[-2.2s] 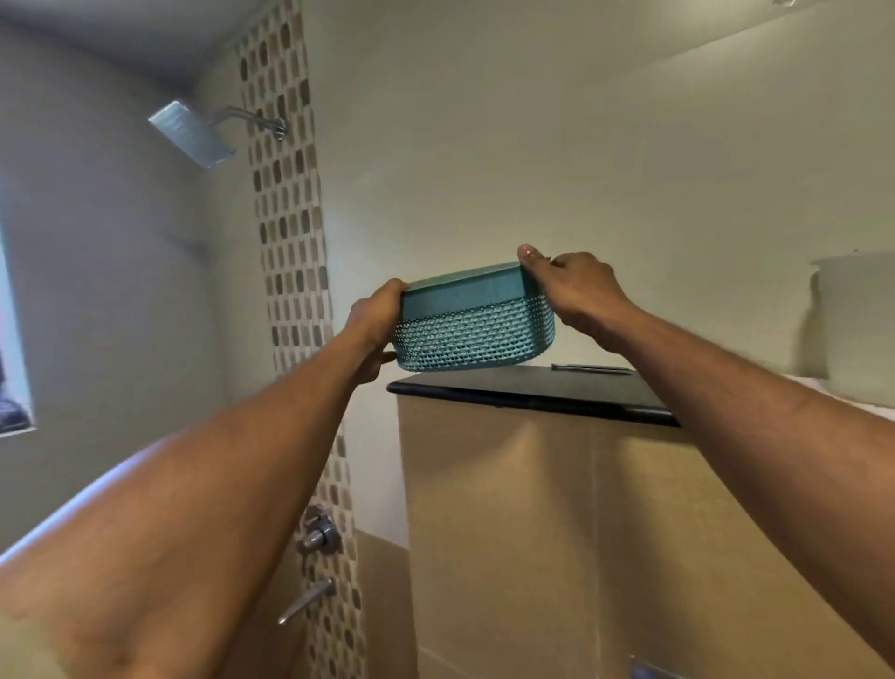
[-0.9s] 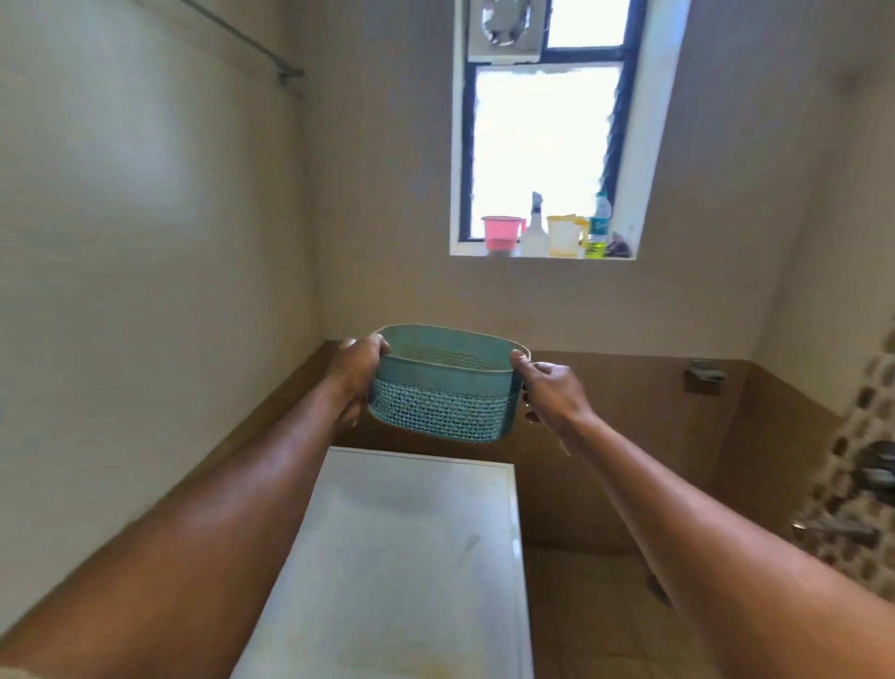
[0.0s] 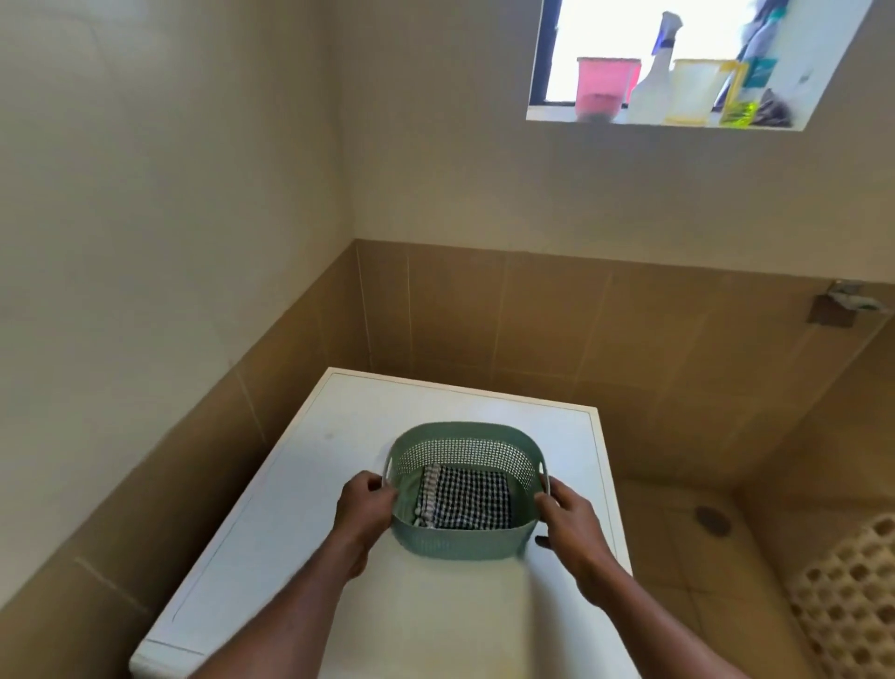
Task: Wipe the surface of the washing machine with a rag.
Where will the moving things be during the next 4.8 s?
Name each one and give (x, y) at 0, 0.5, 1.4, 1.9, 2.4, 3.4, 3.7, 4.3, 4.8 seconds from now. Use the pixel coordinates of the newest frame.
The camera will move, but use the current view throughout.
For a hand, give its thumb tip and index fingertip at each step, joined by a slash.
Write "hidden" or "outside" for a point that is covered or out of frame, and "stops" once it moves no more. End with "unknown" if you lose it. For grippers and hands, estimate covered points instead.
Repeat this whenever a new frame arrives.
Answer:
black and white checkered rag: (464, 498) (473, 495) (463, 498) (463, 497) (459, 498) (469, 484) (457, 659) outside outside
left hand: (396, 489)/(397, 496) (440, 458)/(438, 445) (451, 486)/(445, 485) (453, 487)/(447, 481) (451, 490)/(450, 485) (453, 449)/(482, 455) (399, 626)/(446, 603) outside outside
right hand: (541, 498)/(529, 479) (509, 471)/(508, 440) (468, 510)/(469, 505) (463, 512)/(464, 503) (466, 514)/(464, 508) (501, 499)/(476, 451) (503, 678)/(459, 611) outside outside

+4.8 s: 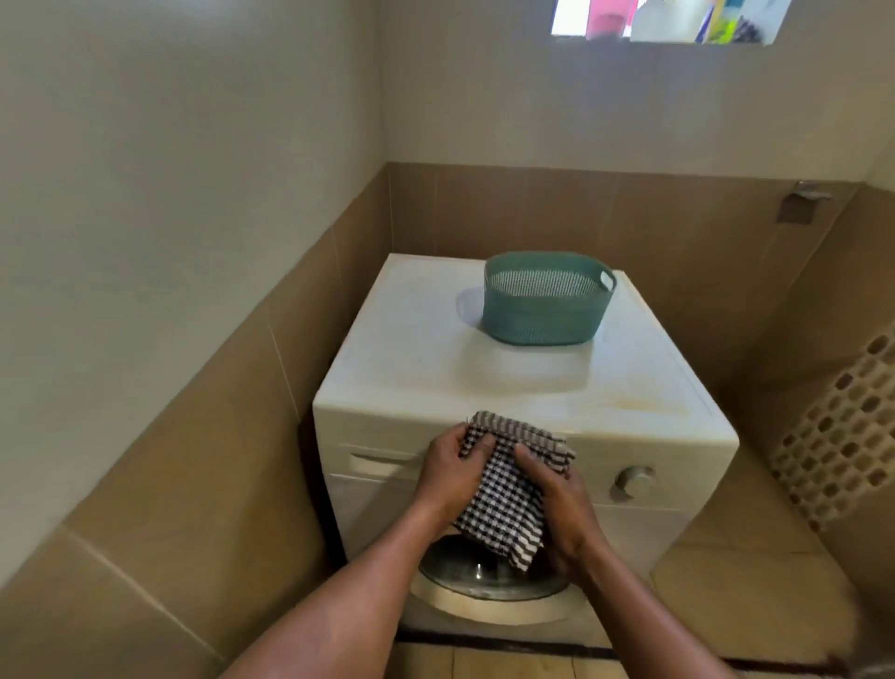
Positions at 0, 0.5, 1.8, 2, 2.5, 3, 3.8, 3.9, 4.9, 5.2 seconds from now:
black and white checkered rag: (510, 486) (496, 542) (375, 433) (377, 449) (397, 468) (406, 411) (591, 474) (586, 465) (548, 512) (451, 436)
left hand: (492, 434)/(494, 434) (481, 503)/(486, 496) (328, 414)/(327, 399) (323, 429)/(319, 411) (299, 443)/(323, 427) (345, 443)/(341, 389) (526, 500)/(519, 430) (549, 494)/(538, 429) (561, 485)/(544, 424) (402, 461)/(390, 439)
right hand: (515, 454)/(511, 446) (506, 535)/(523, 505) (309, 455)/(313, 407) (317, 477)/(315, 434) (342, 480)/(346, 440) (355, 391)/(353, 360) (553, 457)/(582, 425) (549, 453)/(583, 423) (479, 492)/(537, 465) (406, 456)/(402, 418)

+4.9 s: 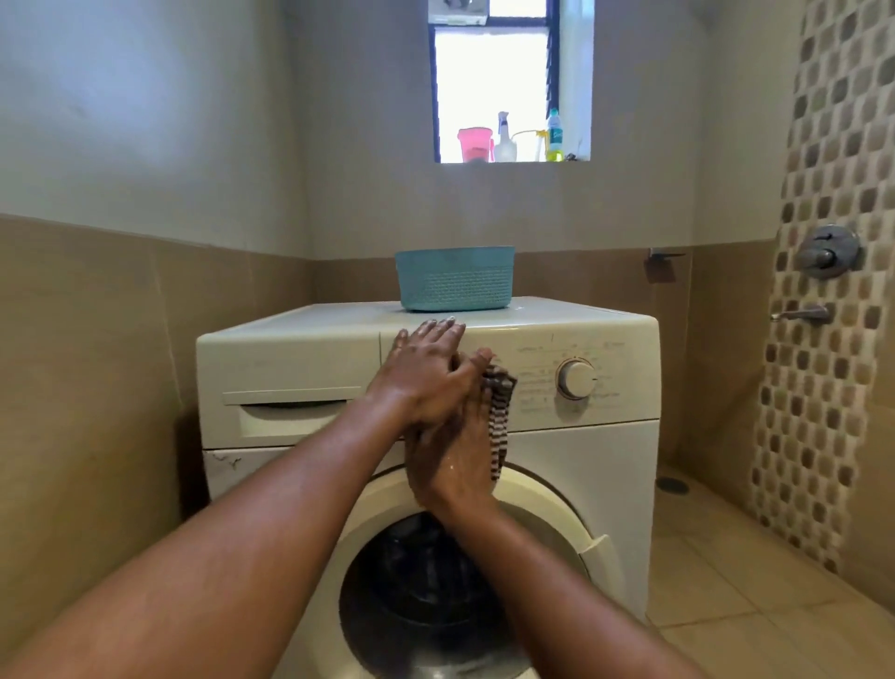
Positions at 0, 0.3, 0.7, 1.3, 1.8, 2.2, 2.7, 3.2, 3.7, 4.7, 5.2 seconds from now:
black and white checkered rag: (489, 417) (364, 347) (367, 397) (280, 343) (336, 387) (334, 364) (392, 276) (441, 10) (456, 68) (454, 267) (460, 284)
left hand: (488, 346)/(462, 314) (302, 359)/(292, 361) (278, 432)/(273, 424) (213, 386)/(201, 383) (313, 360)/(316, 376) (344, 382)/(345, 379) (382, 292)/(387, 293) outside/(429, 12) (437, 43)/(453, 83) (436, 267)/(438, 261) (426, 272)/(429, 284)
right hand: (405, 412)/(464, 357) (314, 384)/(304, 323) (338, 443)/(306, 408) (223, 361)/(222, 311) (311, 395)/(298, 347) (316, 360)/(346, 293) (383, 268)/(417, 245) outside/(435, 36) (478, 32)/(466, 78) (482, 266)/(477, 267) (486, 271)/(478, 285)

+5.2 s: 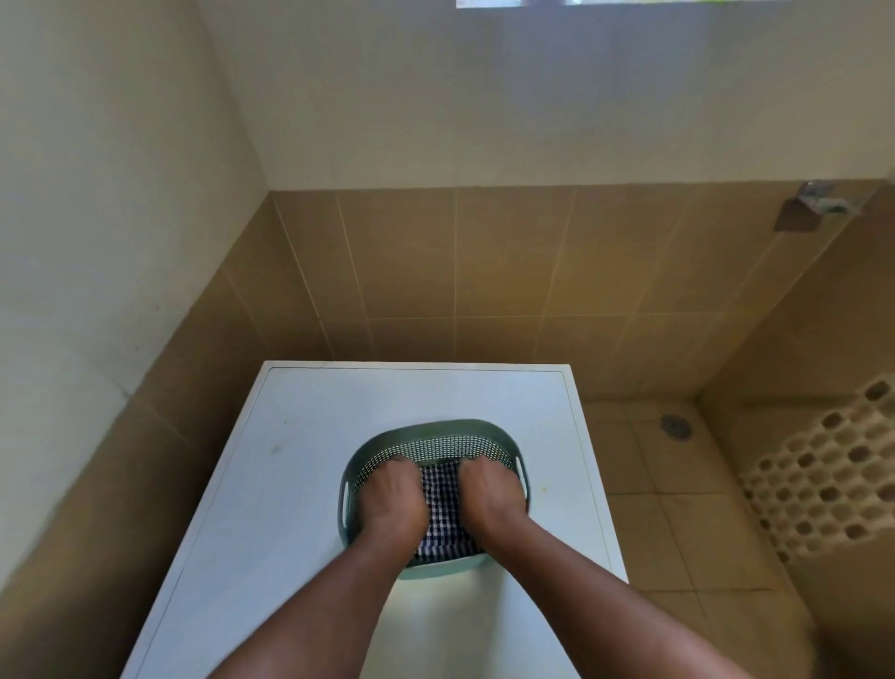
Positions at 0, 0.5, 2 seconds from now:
left hand: (392, 483)/(400, 476) (358, 496)/(337, 491) unknown
right hand: (483, 484)/(472, 484) (522, 466)/(533, 479) unknown

